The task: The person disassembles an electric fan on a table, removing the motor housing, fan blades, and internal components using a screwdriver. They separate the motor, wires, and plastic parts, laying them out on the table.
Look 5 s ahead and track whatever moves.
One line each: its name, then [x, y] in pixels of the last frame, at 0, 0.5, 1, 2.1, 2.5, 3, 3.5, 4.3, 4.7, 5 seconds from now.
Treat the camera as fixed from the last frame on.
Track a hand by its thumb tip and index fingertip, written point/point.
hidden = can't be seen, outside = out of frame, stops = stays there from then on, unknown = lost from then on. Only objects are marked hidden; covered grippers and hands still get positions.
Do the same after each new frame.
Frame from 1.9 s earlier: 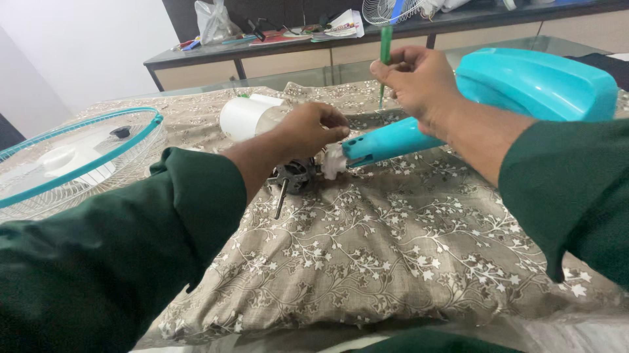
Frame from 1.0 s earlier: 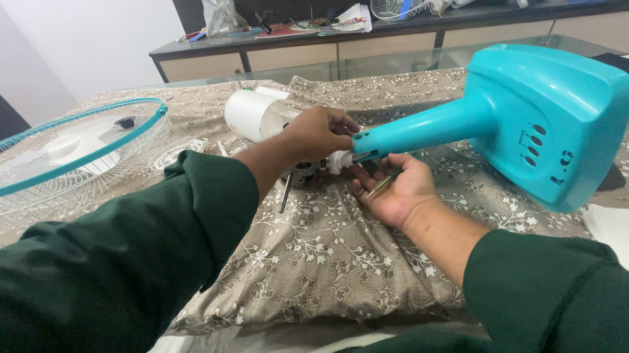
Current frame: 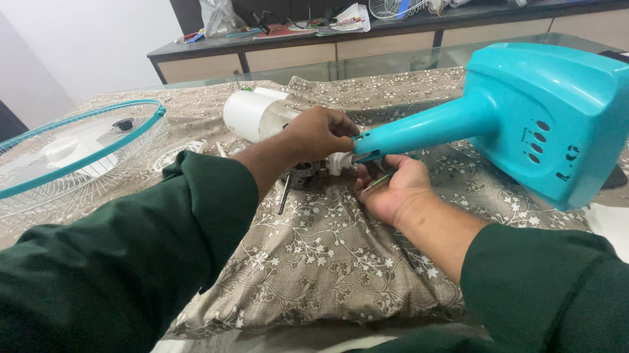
green screwdriver: [383, 178] [381, 177] [380, 172] [383, 173] [416, 67] [417, 98] [416, 102] [415, 101] [411, 108] [444, 90]
turquoise fan base with neck: [511, 116] [511, 116] [517, 116] [512, 115] [509, 107] [505, 109] [509, 110] [507, 107] [509, 107] [551, 91]
metal fan motor with wires: [304, 172] [304, 172] [304, 172] [304, 172] [304, 172] [304, 172] [304, 172] [304, 154] stops
small metal bolt: hidden [359, 136] [366, 135] [351, 122] [345, 117] hidden hidden [231, 180] hidden hidden
left hand: [351, 148]/[355, 134] [350, 146]/[354, 135] [357, 142]/[357, 135] [344, 137]/[345, 137] [337, 102]/[327, 116] [276, 105]/[272, 118] [224, 165]/[216, 170] [337, 160]/[327, 131] [347, 174]/[347, 130] [342, 168]/[340, 131]
right hand: [387, 157]/[380, 155] [393, 157]/[382, 155] [413, 112]/[383, 136] [370, 138]/[370, 156] [383, 84]/[411, 83] [399, 120]/[420, 99] [401, 119]/[419, 106] [394, 122]/[419, 107] [418, 153]/[422, 105] [455, 126]/[454, 90]

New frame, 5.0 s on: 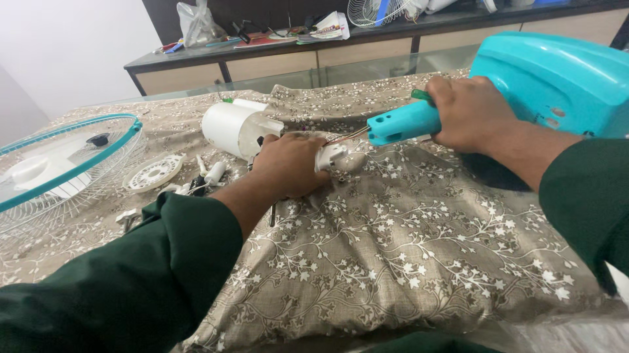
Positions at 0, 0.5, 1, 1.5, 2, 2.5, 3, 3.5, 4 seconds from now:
green screwdriver: [424, 96] [470, 93] [476, 105] [426, 124] [431, 121] [438, 112] [439, 115] [444, 126] [458, 121]
turquoise fan base with neck: [526, 95] [563, 88] [567, 95] [557, 97] [559, 94] [566, 91] [570, 94] [572, 99] [583, 99]
left hand: [327, 177]/[323, 139] [330, 182]/[324, 143] [334, 183]/[323, 139] [349, 181]/[334, 156] [346, 156]/[327, 154] [340, 135]/[336, 146] [336, 127]/[330, 138] [335, 147]/[331, 146] [329, 150]/[326, 149]
right hand: [436, 131]/[433, 96] [479, 131]/[483, 93] [455, 146]/[482, 97] [419, 162]/[434, 116] [426, 149]/[440, 116] [434, 140]/[443, 104] [432, 148]/[448, 114] [435, 164]/[456, 125] [446, 162]/[468, 121]

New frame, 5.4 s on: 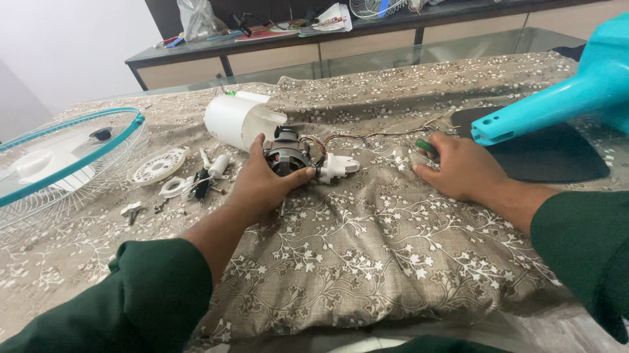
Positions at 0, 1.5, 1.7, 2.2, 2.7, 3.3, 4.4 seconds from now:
green screwdriver: [429, 149] [440, 126] [434, 104] [418, 142] [406, 147] [376, 138] [399, 135]
metal fan motor with wires: [288, 157] [308, 141] stops
left hand: [310, 173]/[257, 138] [251, 114]/[265, 123] [249, 121]/[267, 127] [280, 139]/[284, 137] [312, 159]/[279, 130] [310, 163]/[280, 132] [296, 150]/[278, 134]
right hand: [416, 168]/[431, 149] [416, 143]/[437, 137] [409, 106]/[411, 115] [430, 110]/[417, 129] [390, 129]/[392, 137] [351, 161]/[357, 150] [416, 112]/[393, 129]

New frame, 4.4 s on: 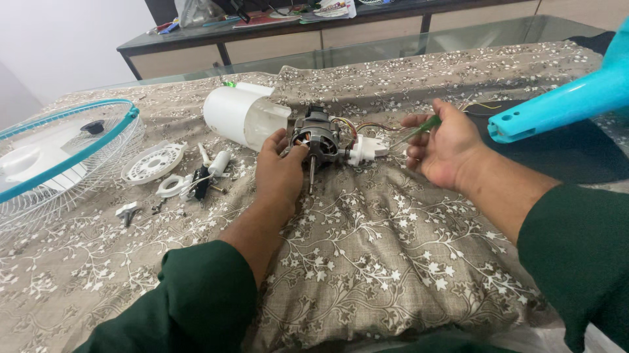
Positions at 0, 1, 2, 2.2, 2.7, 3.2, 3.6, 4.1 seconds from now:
green screwdriver: [416, 131] [389, 160] [399, 148] [399, 148] [400, 145] [396, 153] [398, 152] [432, 109]
metal fan motor with wires: [316, 136] [319, 133] [333, 141] [336, 143] [336, 147] [336, 150] [333, 150] [367, 141]
left hand: [307, 146]/[287, 128] [322, 145]/[331, 157] [331, 131]/[310, 148] [350, 122]/[329, 143] [345, 120]/[333, 139] [312, 117]/[320, 137] [304, 126]/[311, 136] [322, 128]/[331, 142]
right hand: [435, 107]/[410, 124] [390, 148]/[381, 160] [432, 127]/[396, 141] [434, 127]/[398, 141] [437, 124]/[403, 137] [379, 175]/[386, 152] [382, 167]/[389, 150] [417, 130]/[420, 105]

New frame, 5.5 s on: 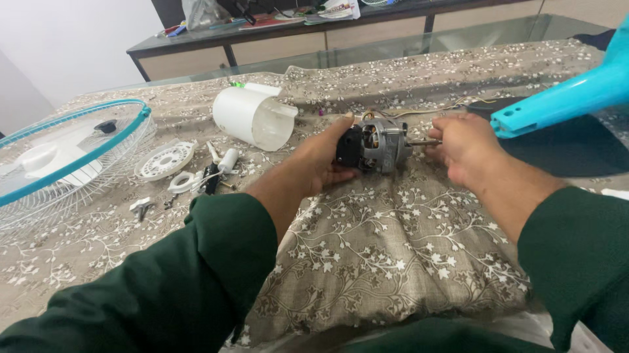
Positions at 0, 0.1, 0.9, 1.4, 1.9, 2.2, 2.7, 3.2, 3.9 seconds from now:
green screwdriver: [429, 140] [429, 144] [411, 101] [425, 99] [388, 130] [363, 151] [363, 160] stops
metal fan motor with wires: [374, 147] [377, 148] [363, 122] [368, 122] [366, 122] [372, 123] [370, 127] [368, 125] [365, 128]
left hand: [348, 119]/[354, 144] [354, 119]/[354, 137] [335, 112]/[337, 132] [337, 115]/[334, 130] [347, 147]/[330, 134] [347, 155]/[335, 137] [343, 155]/[335, 135] stops
right hand: [435, 120]/[437, 117] [435, 121]/[437, 119] [408, 86]/[413, 82] [415, 100]/[428, 95] [393, 122]/[382, 128] [370, 157]/[368, 148] [368, 165]/[365, 159] [369, 163]/[365, 159] [371, 162]/[362, 178]

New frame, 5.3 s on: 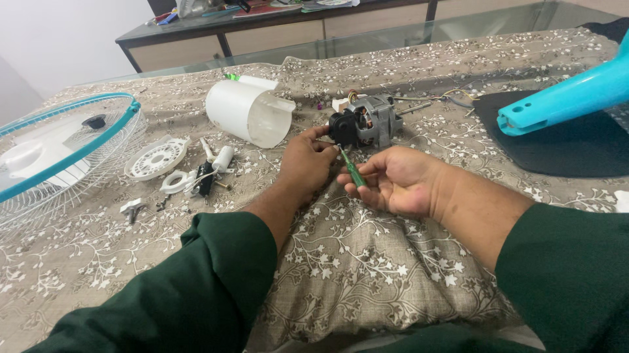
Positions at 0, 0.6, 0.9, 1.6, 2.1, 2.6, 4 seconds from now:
green screwdriver: [352, 169] [352, 169] [359, 174] [357, 159] [370, 153] [373, 171] [377, 163]
right hand: [364, 167]/[348, 173] [346, 166]/[354, 170] [351, 166]/[354, 172] [357, 163]/[362, 163] [357, 168]/[364, 168] [369, 171]/[360, 173] [382, 150]/[362, 167]

